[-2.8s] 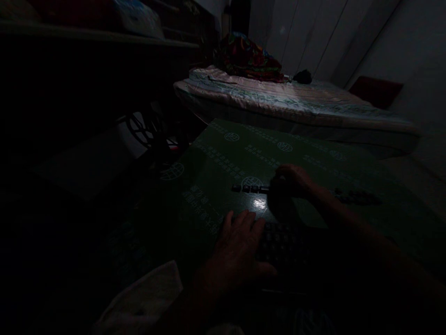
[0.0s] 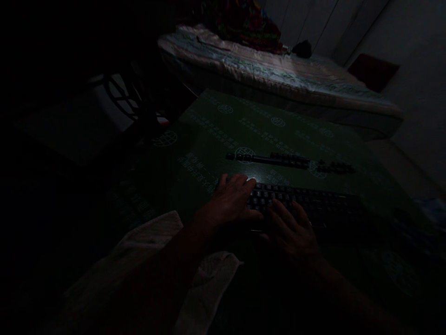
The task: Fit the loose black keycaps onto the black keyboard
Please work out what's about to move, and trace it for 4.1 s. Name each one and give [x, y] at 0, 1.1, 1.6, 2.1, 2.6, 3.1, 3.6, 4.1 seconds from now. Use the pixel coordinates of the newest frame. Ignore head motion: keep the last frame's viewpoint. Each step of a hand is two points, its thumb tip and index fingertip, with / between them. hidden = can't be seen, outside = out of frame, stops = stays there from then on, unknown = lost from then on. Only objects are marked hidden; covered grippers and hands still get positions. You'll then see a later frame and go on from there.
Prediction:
left hand: [261, 216]/[257, 185] [266, 219]/[261, 189] [268, 217]/[263, 189] [267, 216]/[262, 189] [258, 195]/[253, 180] [263, 203]/[256, 190] [266, 213]/[258, 190] [264, 215]/[259, 190]
right hand: [263, 234]/[263, 221] [287, 231]/[289, 219] stops

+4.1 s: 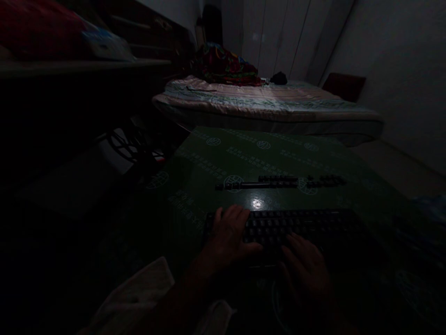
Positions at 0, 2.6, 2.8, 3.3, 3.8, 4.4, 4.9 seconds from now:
black keycap: [261, 178] [261, 170] [261, 185] [266, 223] [264, 224] [264, 228] hidden
right hand: [285, 263]/[283, 250] [263, 178]/[262, 176] [268, 203]/[266, 200] [273, 249]/[272, 247] [270, 246]/[268, 247] [270, 248]/[270, 249] [274, 266]/[267, 259]

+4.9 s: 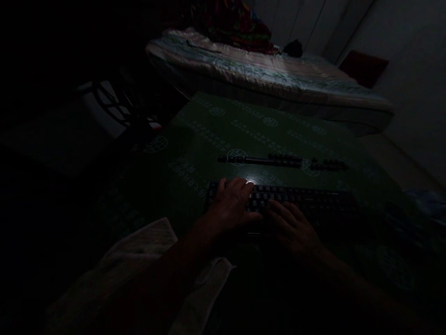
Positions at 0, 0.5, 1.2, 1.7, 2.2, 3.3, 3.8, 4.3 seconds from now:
left hand: [261, 215]/[255, 192] [260, 214]/[255, 192] [266, 215]/[259, 190] [266, 215]/[258, 189] [267, 219]/[258, 190] [268, 227]/[254, 195] stops
right hand: [272, 233]/[265, 227] [275, 234]/[273, 223] [294, 244]/[288, 231] stops

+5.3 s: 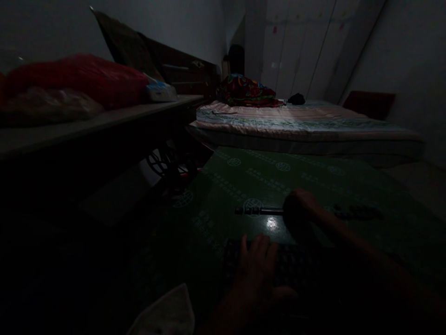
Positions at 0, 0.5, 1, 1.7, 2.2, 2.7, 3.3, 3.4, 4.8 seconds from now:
black keycap: [287, 201] [286, 200] [291, 217] [304, 261] [303, 263] [301, 264] hidden hidden hidden
left hand: [297, 300]/[279, 246] [299, 298]/[279, 248] [298, 297]/[280, 247] [299, 289]/[283, 248] [299, 288]/[284, 249] [300, 286]/[284, 249] [300, 287]/[284, 248] [299, 286]/[284, 247] [304, 285]/[288, 249]

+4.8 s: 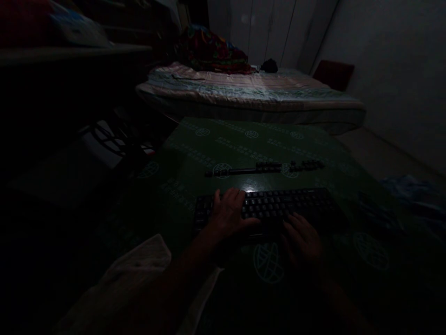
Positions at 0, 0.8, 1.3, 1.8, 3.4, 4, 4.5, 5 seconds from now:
right hand: [285, 236]/[282, 224] [285, 235]/[284, 225] [286, 236]/[284, 224] [285, 235]/[284, 225] [261, 165]/[260, 166] [260, 165]/[260, 168] [258, 167]/[258, 167] [258, 166]/[256, 164]

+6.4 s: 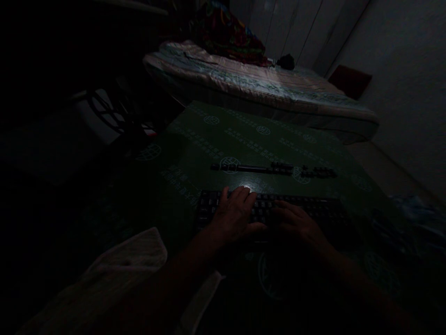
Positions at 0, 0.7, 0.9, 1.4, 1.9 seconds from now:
right hand: [276, 229]/[272, 228] [271, 243]/[267, 230] [269, 245]/[265, 231] [301, 227]/[300, 216] [303, 225]/[303, 216]

